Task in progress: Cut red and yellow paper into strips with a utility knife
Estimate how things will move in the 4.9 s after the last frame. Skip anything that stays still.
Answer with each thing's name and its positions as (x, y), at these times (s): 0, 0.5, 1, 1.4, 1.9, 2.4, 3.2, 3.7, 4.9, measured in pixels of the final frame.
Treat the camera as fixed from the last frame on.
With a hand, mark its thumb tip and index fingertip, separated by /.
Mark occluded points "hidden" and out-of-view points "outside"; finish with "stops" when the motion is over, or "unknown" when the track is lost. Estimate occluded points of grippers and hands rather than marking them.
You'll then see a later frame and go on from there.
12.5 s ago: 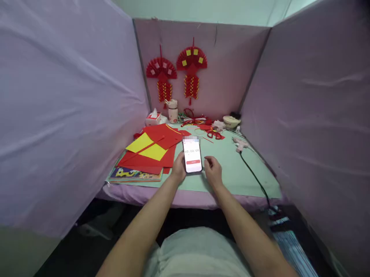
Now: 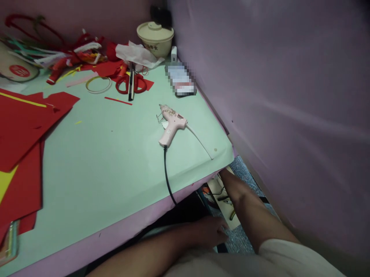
pink corded glue gun: (172, 123) (172, 123) (172, 123) (172, 123) (171, 126) (173, 126) (177, 119) (179, 120) (176, 136)
left hand: (227, 242)/(230, 234) (228, 243)/(231, 230) (184, 261)/(197, 223) (113, 219)/(134, 196) (103, 199)/(123, 185) (102, 207)/(121, 189) (20, 193)/(49, 175) (33, 193)/(63, 175) (45, 189)/(72, 174)

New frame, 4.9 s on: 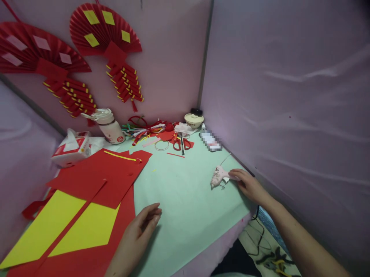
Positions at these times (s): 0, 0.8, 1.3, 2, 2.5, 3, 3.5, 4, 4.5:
black smartphone: (210, 141) (210, 141) (210, 141) (210, 141) (206, 139) (200, 137) (198, 139) stops
pink corded glue gun: (220, 177) (216, 174) (231, 158) (231, 161) stops
black and silver utility knife: (182, 144) (182, 144) (182, 144) (182, 144) (182, 144) (182, 144) (179, 138) (193, 145) (194, 148)
red-handled scissors: (181, 143) (181, 143) (181, 143) (181, 143) (181, 143) (181, 143) (179, 143) (188, 140) (188, 136)
right hand: (240, 181)/(228, 176) (218, 189)/(216, 183) (225, 170)/(228, 167) (182, 158)/(188, 145) (206, 147)/(215, 136) (199, 143)/(207, 134) (180, 144)/(183, 138) (190, 140)/(192, 136) (184, 134)/(185, 132)

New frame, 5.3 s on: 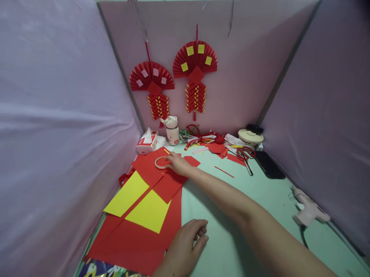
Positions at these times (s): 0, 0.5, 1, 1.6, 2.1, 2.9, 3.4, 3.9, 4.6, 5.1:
stack of small red paper pieces: (216, 148) (216, 148) (215, 148) (213, 148) (214, 148) (222, 140) (226, 139) (223, 135) (201, 146) (205, 169)
short thin red paper strip: (224, 172) (224, 172) (224, 172) hidden hidden hidden hidden hidden hidden (235, 142)
left hand: (204, 237)/(209, 225) (205, 239)/(209, 228) (205, 239)/(209, 227) (206, 242)/(210, 229) (205, 244)/(209, 230) (205, 240)/(210, 229) (218, 214)/(216, 198) (224, 138)/(218, 132) (200, 147)/(195, 146) (200, 170)/(197, 166)
right hand: (168, 164)/(167, 162) (204, 152)/(204, 151) unknown

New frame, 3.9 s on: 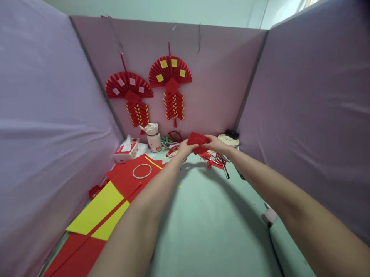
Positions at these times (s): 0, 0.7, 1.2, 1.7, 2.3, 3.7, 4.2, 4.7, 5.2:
stack of small red paper pieces: (198, 142) (176, 150) (178, 174) (185, 190) (190, 203) (176, 195) (171, 194) (191, 216) (199, 227)
small red paper scrap: hidden (204, 155) (204, 155) (204, 155) (204, 155) hidden (180, 154) (183, 160) (183, 160)
left hand: (200, 145)/(196, 139) (177, 154)/(173, 153) (177, 177)/(174, 173) (186, 185)/(182, 180) (194, 195)/(189, 185) (187, 196)/(186, 191) (185, 193)/(182, 187) (195, 202)/(191, 190) (196, 207)/(194, 191)
right hand: (202, 147)/(199, 143) (202, 157)/(205, 156) (217, 138)/(216, 135) unknown

